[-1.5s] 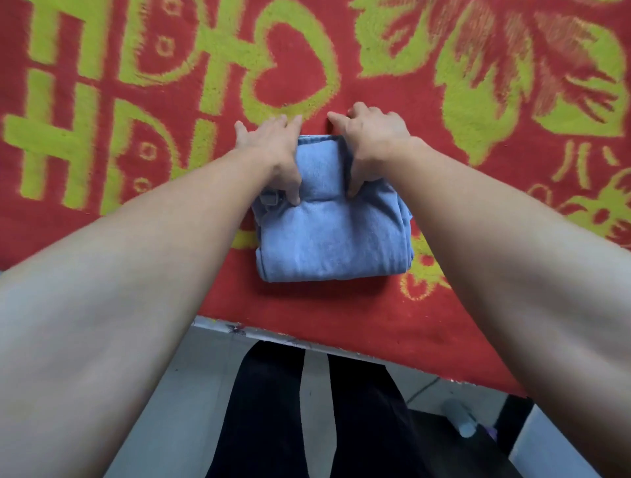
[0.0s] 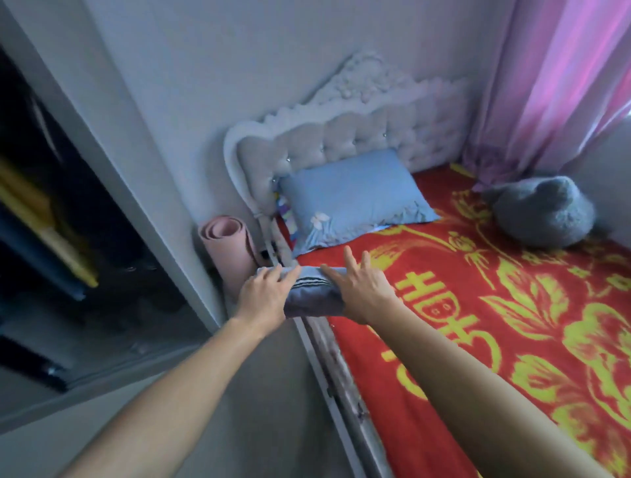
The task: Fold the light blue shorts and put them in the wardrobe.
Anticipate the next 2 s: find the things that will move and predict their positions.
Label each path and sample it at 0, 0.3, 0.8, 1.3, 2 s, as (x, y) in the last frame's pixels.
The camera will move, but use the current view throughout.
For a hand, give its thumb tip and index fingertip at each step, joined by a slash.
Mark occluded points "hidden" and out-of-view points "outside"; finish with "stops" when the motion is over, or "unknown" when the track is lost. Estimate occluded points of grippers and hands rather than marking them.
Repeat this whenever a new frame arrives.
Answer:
folded light blue shorts: (314, 292) (147, 261) outside outside outside
left hand: (273, 312)/(292, 274) (104, 309)/(118, 257) outside outside outside
right hand: (339, 291)/(321, 258) (180, 258)/(147, 224) outside outside outside

